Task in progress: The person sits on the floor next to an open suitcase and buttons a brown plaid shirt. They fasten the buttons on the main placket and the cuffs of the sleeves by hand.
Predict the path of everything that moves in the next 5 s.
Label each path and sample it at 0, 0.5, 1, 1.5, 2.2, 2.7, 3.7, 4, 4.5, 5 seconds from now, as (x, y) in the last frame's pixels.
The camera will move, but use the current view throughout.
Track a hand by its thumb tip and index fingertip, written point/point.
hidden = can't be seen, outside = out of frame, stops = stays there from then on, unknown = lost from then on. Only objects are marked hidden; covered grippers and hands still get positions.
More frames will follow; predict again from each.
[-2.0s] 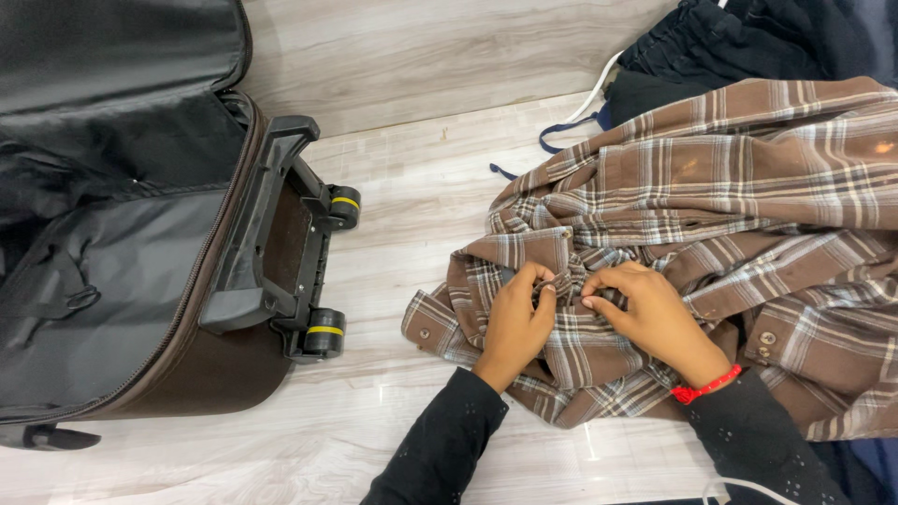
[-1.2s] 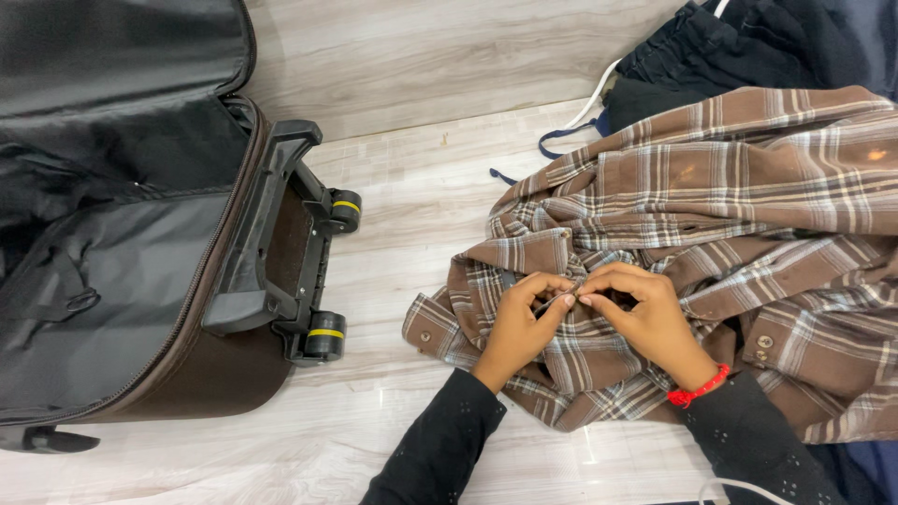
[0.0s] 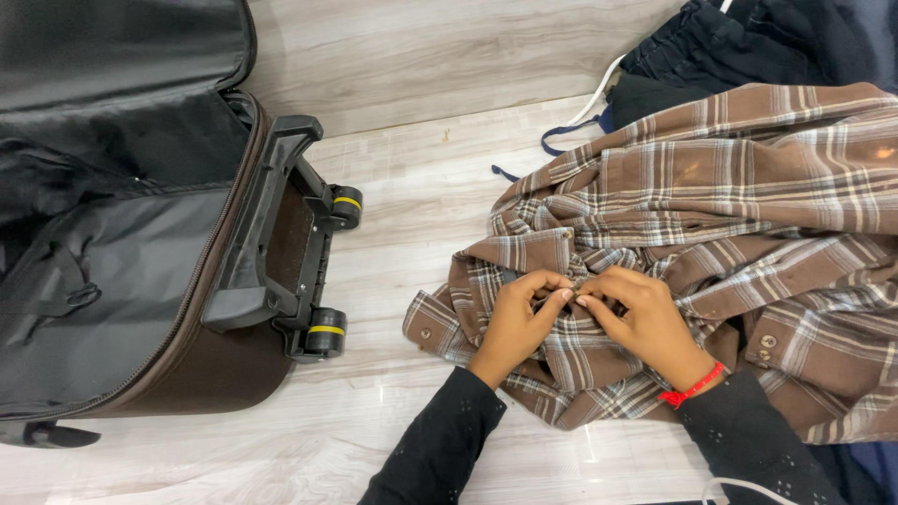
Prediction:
brown plaid shirt: (704, 247) (706, 247) (712, 250) (707, 248) (690, 265) (676, 265) (688, 249) stops
left hand: (570, 293)/(572, 288) (575, 302)/(570, 294) (586, 311)/(590, 297) (560, 303)/(525, 252) (399, 297)/(405, 276) (461, 341)/(458, 327) (495, 265)/(499, 255) (494, 266)/(489, 252) (498, 266)/(494, 254) (493, 259)/(498, 241)
right hand: (583, 300)/(584, 290) (590, 296)/(589, 285) (600, 298)/(593, 290) (645, 263)/(630, 258) (590, 379)/(595, 353) (513, 332)/(516, 315) (517, 249)/(510, 253) (500, 265)/(499, 259) (501, 267)/(503, 266) (504, 260)/(510, 243)

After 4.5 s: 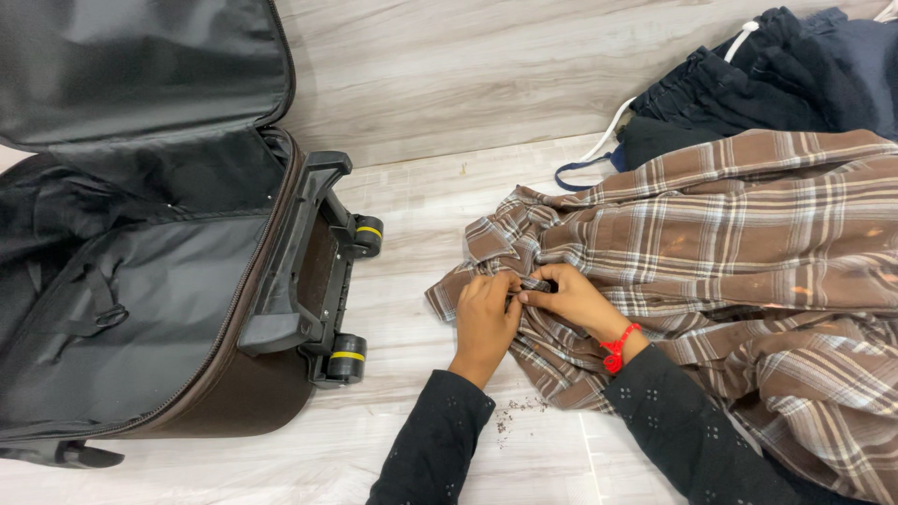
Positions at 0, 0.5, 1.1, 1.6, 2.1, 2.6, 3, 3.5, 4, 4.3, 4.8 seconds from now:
left hand: (520, 295)/(516, 283) (515, 288)/(521, 271) (525, 296)/(526, 284) (492, 279)/(500, 267) (550, 332)/(555, 320) (563, 330)/(553, 318) (559, 322)/(550, 319) (549, 304)/(545, 309) (566, 319)/(560, 308) (564, 318)/(557, 309) (556, 311)/(554, 307)
right hand: (521, 296)/(524, 295) (526, 290)/(531, 272) (533, 290)/(537, 282) (579, 292)/(572, 276) (587, 295)/(597, 289) (590, 303)/(581, 305) (567, 328)/(568, 330) (561, 327)/(570, 311) (571, 305)/(569, 309) (566, 316)/(568, 306) (562, 322)/(567, 300)

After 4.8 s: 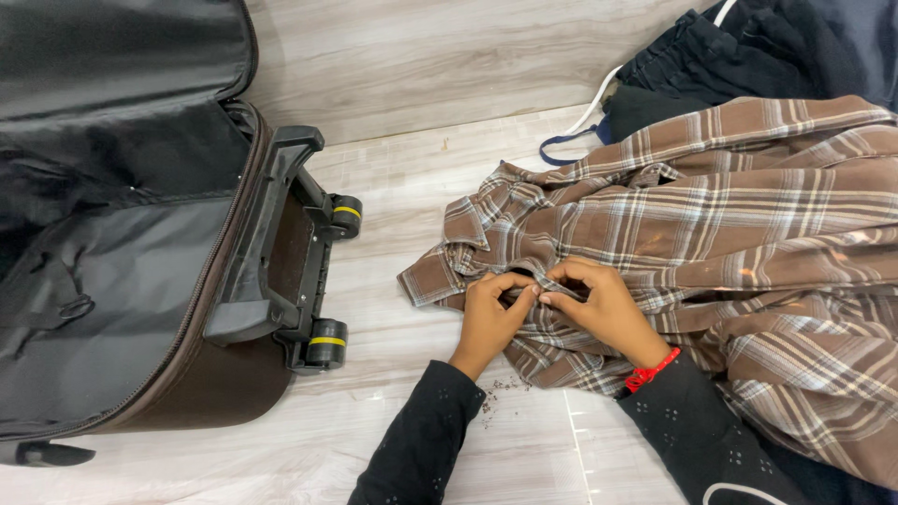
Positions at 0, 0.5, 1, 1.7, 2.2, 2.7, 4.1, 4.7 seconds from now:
left hand: (536, 289)/(535, 286) (530, 291)/(534, 261) (530, 281)/(537, 267) (525, 282)/(525, 266) (530, 300)/(533, 292) (545, 320)/(536, 309) (549, 299)/(542, 293) (542, 298)/(546, 255)
right hand: (542, 301)/(548, 279) (550, 299)/(548, 285) (553, 286)/(554, 275) (547, 278)/(550, 267) (556, 281)/(555, 272) (551, 283)/(555, 273) (556, 300)/(557, 291) (557, 299)/(553, 287)

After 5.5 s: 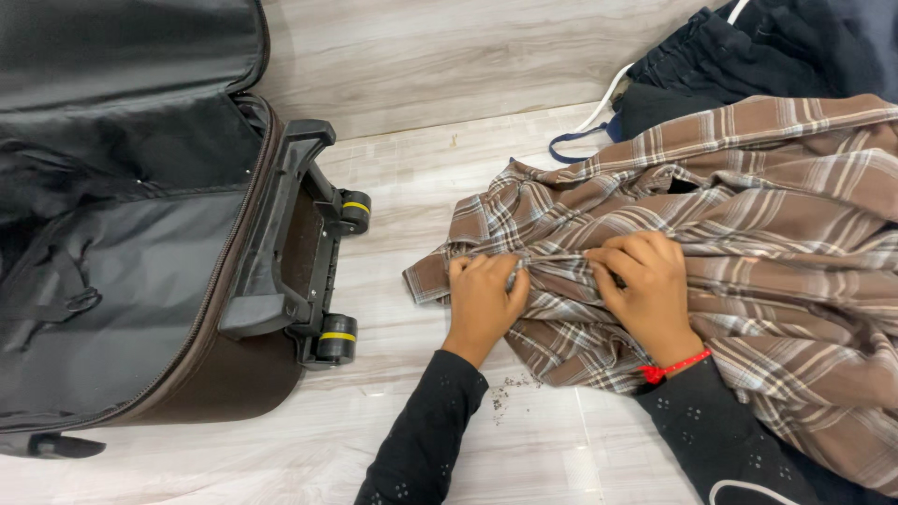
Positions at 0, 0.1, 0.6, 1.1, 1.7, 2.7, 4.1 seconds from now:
brown plaid shirt: (697, 252) (701, 252) (695, 250) (686, 245) stops
left hand: (523, 270)/(518, 271) (504, 260)/(498, 265) (496, 257)/(499, 237) (533, 284)/(534, 277) (545, 289)/(544, 279) (549, 276)/(546, 282) (551, 284)/(547, 257)
right hand: (591, 265)/(588, 255) (604, 264)/(597, 249) (632, 249)/(636, 223) (559, 264)/(566, 240) (569, 258)/(568, 235) (563, 281)/(563, 256) (563, 285)/(559, 260)

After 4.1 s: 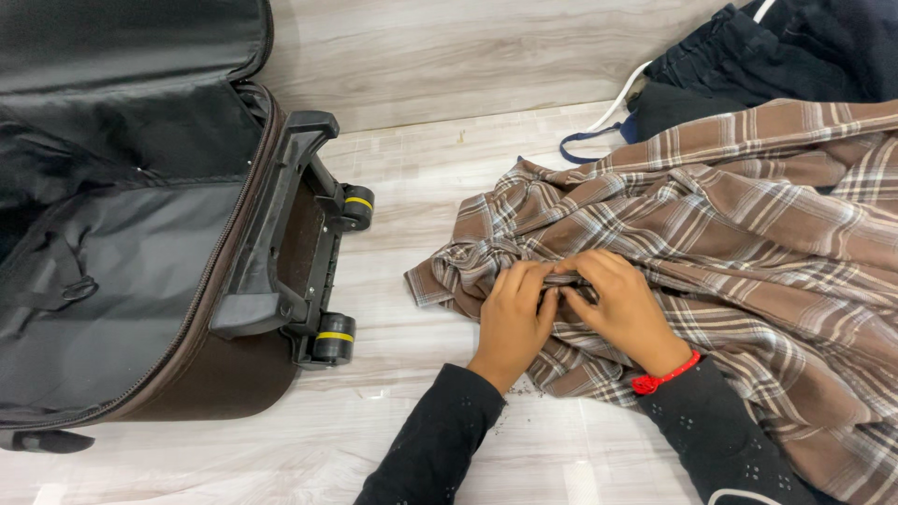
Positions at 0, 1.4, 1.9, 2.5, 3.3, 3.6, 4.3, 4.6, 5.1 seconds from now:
left hand: (555, 292)/(552, 264) (508, 265)/(509, 240) (568, 324)/(569, 323) (565, 326)/(550, 293) (565, 318)/(550, 302) (560, 314)/(552, 299) (554, 296)/(547, 280) (553, 297)/(553, 283) (549, 298)/(544, 289)
right hand: (567, 293)/(564, 267) (601, 260)/(597, 245) (600, 268)/(595, 254) (580, 287)/(583, 271) (574, 285)/(583, 275) (565, 294)/(570, 282) (561, 304)/(571, 281) (575, 302)/(573, 279) (576, 290)/(571, 269)

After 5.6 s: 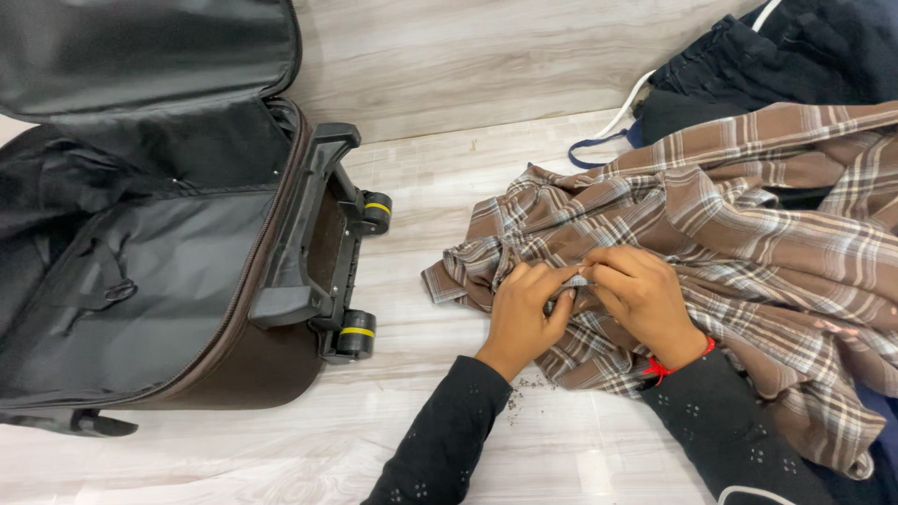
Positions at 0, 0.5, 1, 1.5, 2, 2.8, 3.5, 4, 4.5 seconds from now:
brown plaid shirt: (702, 255) (693, 254) (672, 250) (675, 247) (670, 244) (678, 238) stops
left hand: (571, 292)/(577, 269) (542, 284)/(552, 271) (482, 255)/(490, 243) (561, 294)/(559, 289) (578, 291)/(566, 280) (577, 288)/(575, 284) (569, 276)/(566, 279) (566, 275)/(569, 262) (578, 290)/(577, 270)
right hand: (591, 282)/(590, 271) (631, 286)/(618, 262) (779, 205)/(776, 172) (602, 278)/(605, 260) (597, 263)/(594, 254) (584, 282)/(594, 271) (580, 288)/(585, 270) (586, 285)/(586, 265) (596, 277)/(589, 265)

